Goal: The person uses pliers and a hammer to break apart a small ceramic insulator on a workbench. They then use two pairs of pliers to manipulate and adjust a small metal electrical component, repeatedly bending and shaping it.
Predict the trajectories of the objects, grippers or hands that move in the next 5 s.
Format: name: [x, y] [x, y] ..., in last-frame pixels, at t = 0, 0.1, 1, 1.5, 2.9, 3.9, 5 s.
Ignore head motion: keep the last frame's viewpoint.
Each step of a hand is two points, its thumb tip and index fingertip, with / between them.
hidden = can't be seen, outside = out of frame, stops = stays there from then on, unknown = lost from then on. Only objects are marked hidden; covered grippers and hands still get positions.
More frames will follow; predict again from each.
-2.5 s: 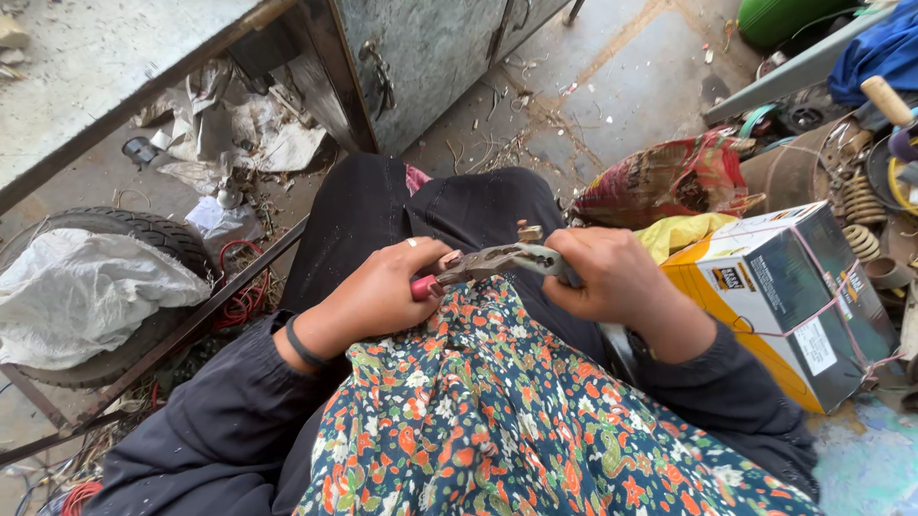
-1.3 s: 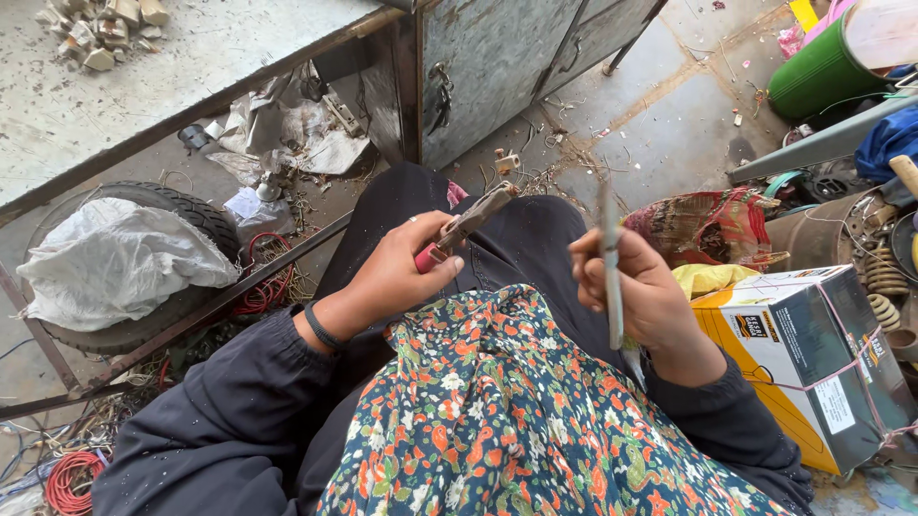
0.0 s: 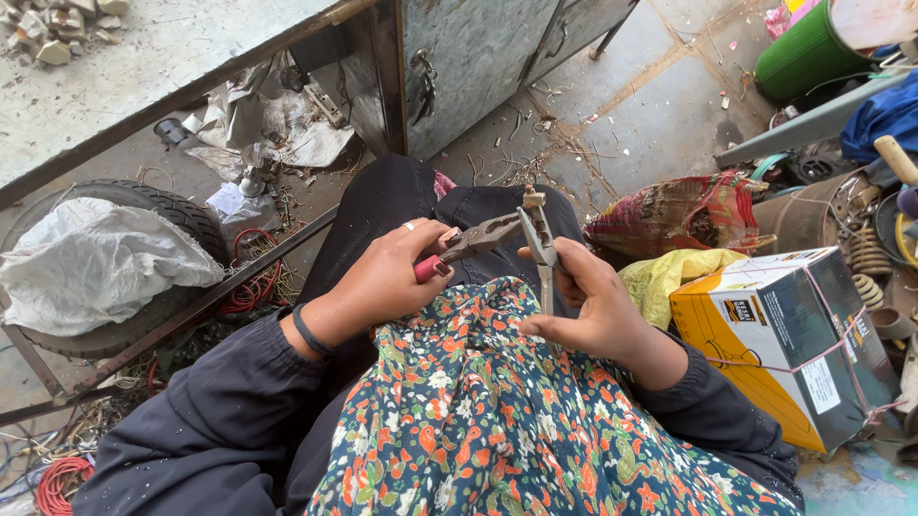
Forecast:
red-handled combination pliers: [450, 254] [451, 256] [456, 309] [454, 277] [478, 297] [408, 189] [505, 298]
grey long-nose pliers: [545, 259] [548, 261] [594, 299] [598, 275] [603, 284] [410, 338] [395, 377]
small metal electrical contact: [534, 202] [535, 205] [530, 209] [527, 211] [572, 287] [426, 79] [583, 231]
small brass terminal block: hidden hidden hidden [530, 238] [562, 270] hidden [586, 255]
left hand: [448, 274]/[454, 241] [445, 276]/[453, 242] [443, 345]/[460, 327] [458, 326]/[465, 305] [464, 340]/[470, 312] [440, 239]/[439, 215] [507, 325]/[515, 284]
right hand: [526, 328]/[526, 252] [527, 321]/[526, 254] [571, 310]/[570, 283] [588, 299]/[584, 265] [575, 275]/[582, 263] [475, 341]/[437, 320] [605, 260]/[606, 241]

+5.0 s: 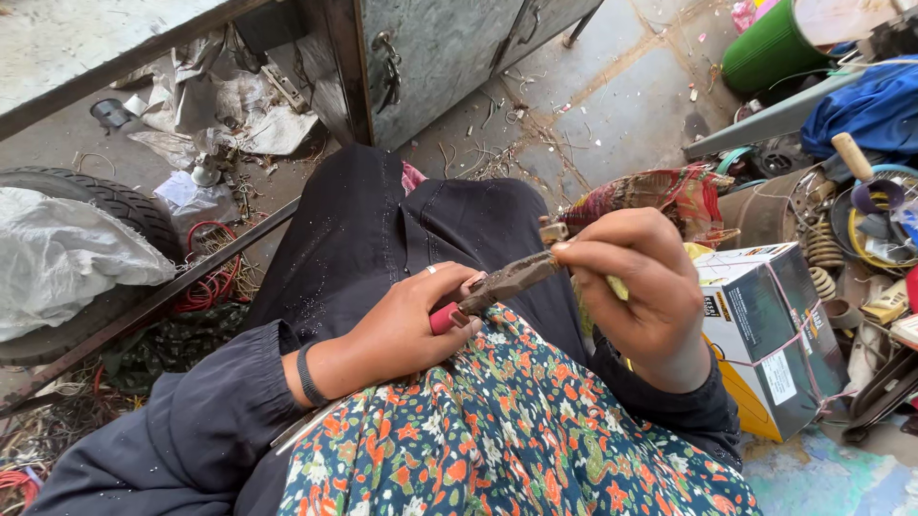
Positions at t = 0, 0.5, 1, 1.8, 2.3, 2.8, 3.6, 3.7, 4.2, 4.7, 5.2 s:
red-handled combination pliers: [473, 301] [474, 304] [477, 307] [449, 297] [447, 294] [443, 290] [429, 274] [430, 279] [447, 300] [432, 272] [379, 253]
small metal electrical contact: [552, 234] [562, 233] hidden hidden hidden [499, 189] [501, 235] [504, 228] hidden hidden hidden
small brass terminal block: [555, 258] [558, 264] [553, 269] [503, 241] [492, 231] [485, 226] [453, 200] [460, 209] [498, 249] hidden hidden
left hand: [475, 330]/[484, 286] [477, 333]/[485, 290] [479, 335]/[490, 294] [468, 323]/[474, 297] [471, 319]/[474, 297] [467, 317]/[471, 292] [459, 300]/[461, 271] [462, 304]/[465, 272] [467, 324]/[481, 293] [444, 306]/[461, 262] [398, 278]/[402, 232]
right hand: [573, 265]/[574, 246] [571, 269]/[578, 247] [566, 277]/[585, 254] [462, 246]/[453, 234] [482, 207]/[469, 204] [506, 174]/[483, 176] [508, 210]/[495, 209] [517, 210]/[499, 207] [509, 265]/[498, 234] [499, 149]/[481, 130] outside

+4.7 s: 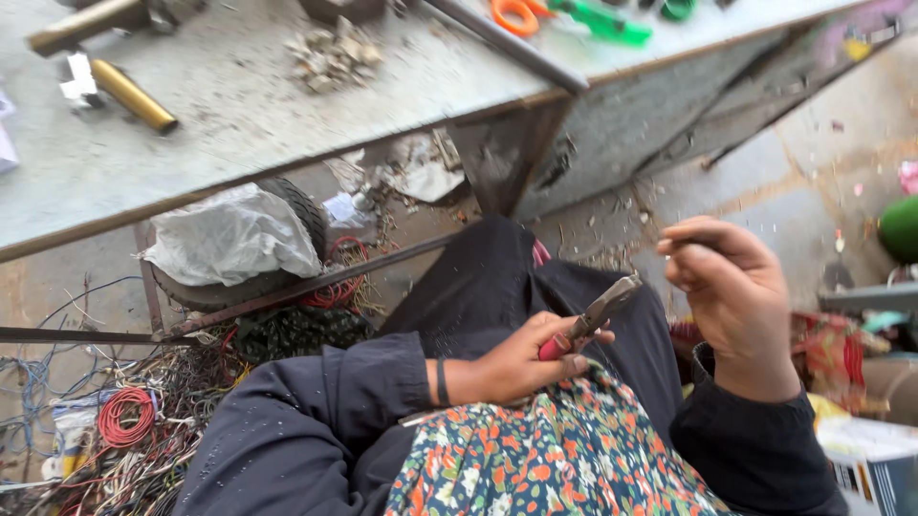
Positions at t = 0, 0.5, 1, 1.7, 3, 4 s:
red-handled combination pliers: [577, 331] [535, 300] [525, 304] [561, 316] [579, 347] [523, 280]
small metal electrical contact: hidden hidden [528, 98] [723, 283] [656, 311] [552, 214]
left hand: [581, 366]/[605, 331] [546, 327]/[561, 289] [530, 325]/[552, 285] [570, 342]/[598, 310] [578, 371]/[614, 314] [546, 313]/[548, 289]
right hand: [689, 247]/[677, 227] outside [543, 94]/[528, 66] [743, 289]/[759, 278] [666, 322]/[689, 303] [487, 409]/[449, 397]

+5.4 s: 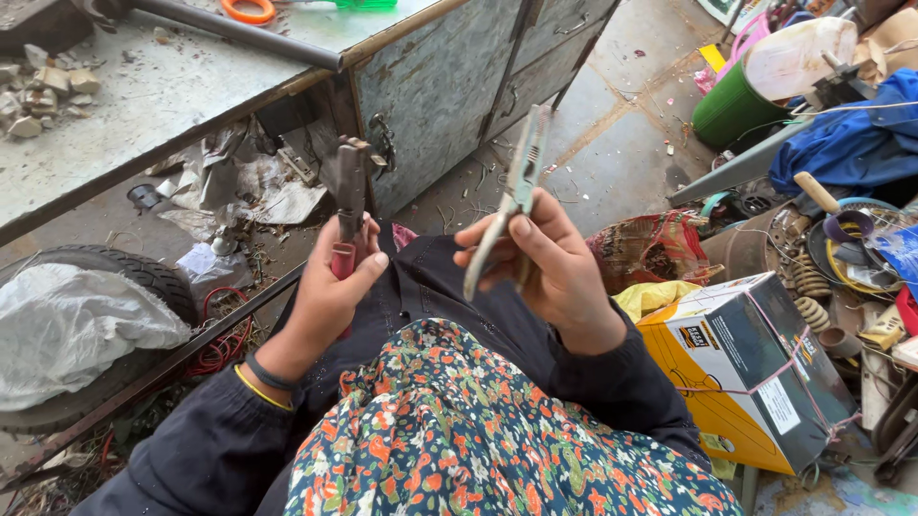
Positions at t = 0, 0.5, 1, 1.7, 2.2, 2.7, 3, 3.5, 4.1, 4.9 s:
red-handled combination pliers: [349, 234] [341, 225] [346, 231] [350, 233] [352, 235] [352, 240] [352, 241] [363, 293] [361, 254] [425, 294]
grey long-nose pliers: [514, 205] [482, 261] [463, 266] [464, 259] [462, 267] [465, 282] [469, 276] [493, 334] [526, 264] [545, 253]
small metal electrical contact: [369, 152] [419, 180] [442, 193] [452, 208] [447, 214] [456, 236] [451, 237] [453, 243] [457, 250] [495, 251]
left hand: [382, 257]/[373, 224] [329, 244]/[326, 196] [329, 226]/[329, 195] [326, 226]/[334, 202] [342, 242]/[337, 203] [339, 244]/[337, 204] [338, 245]/[339, 207] [352, 288]/[367, 260] [346, 262]/[355, 222] [434, 321]/[439, 269]
right hand: [525, 216]/[506, 213] [494, 279]/[482, 270] [473, 278]/[463, 281] [469, 261]/[444, 248] [467, 272]/[430, 268] [468, 283]/[419, 268] [470, 280]/[427, 285] [487, 358]/[491, 366] [517, 273]/[489, 264] [505, 264]/[508, 250]

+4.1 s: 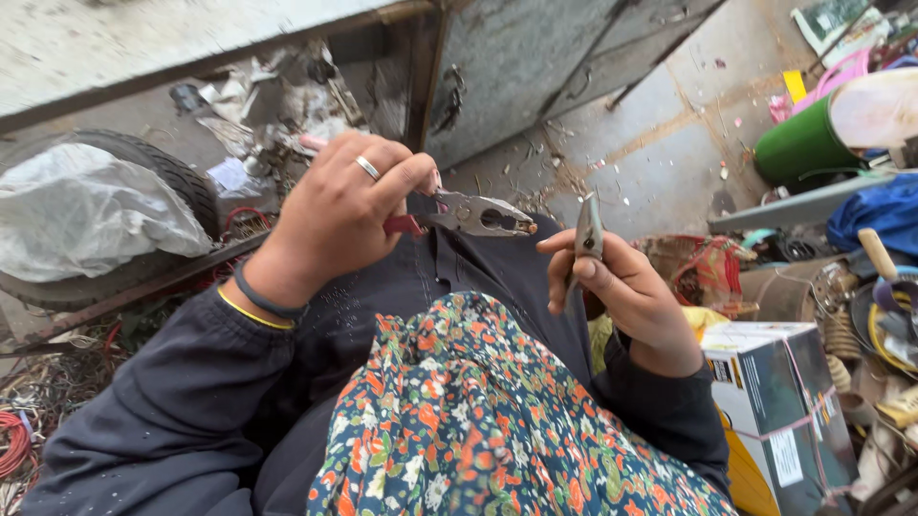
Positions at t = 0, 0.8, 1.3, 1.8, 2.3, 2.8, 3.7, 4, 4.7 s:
red-handled combination pliers: [425, 209] [478, 265] [485, 274] [483, 276] [459, 241] [407, 198] [478, 284] [479, 286] [485, 288]
grey long-nose pliers: [587, 255] [611, 248] [596, 253] [590, 252] [564, 233] [464, 276] [603, 286] [580, 283] [575, 281]
small metal electrical contact: [526, 226] [562, 235] [563, 231] [550, 228] [532, 187] [507, 169] [567, 268] [558, 266] [561, 260]
left hand: [404, 215]/[429, 174] [481, 295]/[497, 242] [491, 306]/[507, 257] [493, 309]/[507, 249] [466, 266]/[465, 221] [396, 215]/[419, 157] [479, 305]/[501, 253] [486, 312]/[505, 252] [494, 316]/[506, 245]
right hand: [582, 264]/[550, 247] [569, 252]/[575, 237] [559, 250]/[565, 221] [551, 248]/[557, 221] [549, 234]/[553, 212] [473, 298]/[447, 292] [568, 286]/[574, 267] [562, 282]/[566, 265] [569, 277]/[571, 261]

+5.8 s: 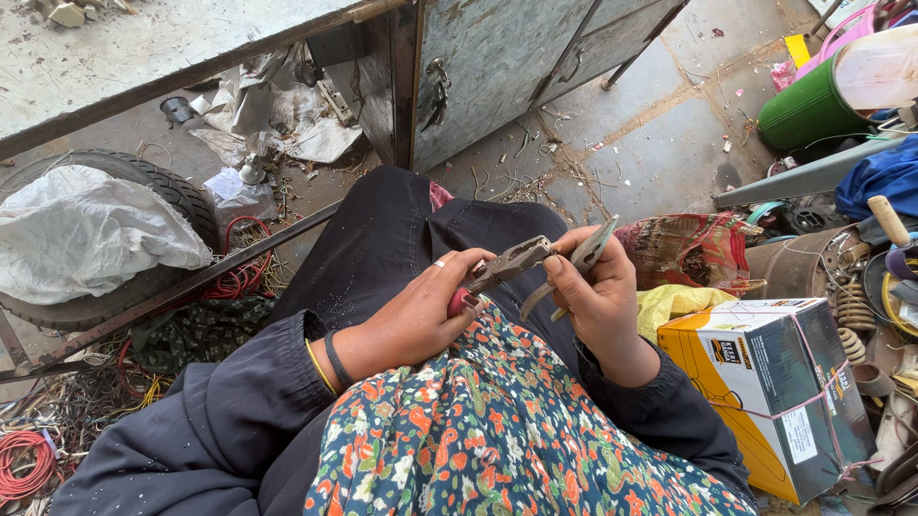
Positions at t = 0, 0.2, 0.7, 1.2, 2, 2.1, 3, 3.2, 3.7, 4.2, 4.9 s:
red-handled combination pliers: [475, 284] [469, 275] [386, 190] [408, 227] [418, 242] [418, 244] [449, 351] [447, 255] [457, 278] [478, 321] [480, 322]
grey long-nose pliers: [575, 265] [569, 260] [450, 291] [524, 295] [530, 294] [532, 300] [556, 386] [587, 295] [622, 246] [560, 316] [533, 305]
small metal electrical contact: [548, 245] [544, 236] [468, 128] [507, 217] [504, 250] [505, 257] [530, 230] [536, 224] hidden hidden hidden
left hand: [477, 313]/[493, 257] [466, 299]/[483, 244] [390, 204]/[389, 156] [396, 238]/[410, 192] [407, 255]/[429, 212] [408, 257]/[430, 211] [439, 387]/[448, 367] [463, 285]/[458, 260] [448, 265]/[466, 250] [471, 301]/[500, 284] [467, 305]/[503, 291]
right hand: [556, 263]/[559, 250] [559, 257]/[557, 235] [464, 312]/[440, 314] [550, 312]/[508, 298] [563, 314]/[508, 295] [571, 319]/[506, 306] [590, 385]/[544, 410] [618, 292]/[543, 302] [596, 260]/[600, 253] [527, 317]/[529, 307] [521, 314]/[510, 299]

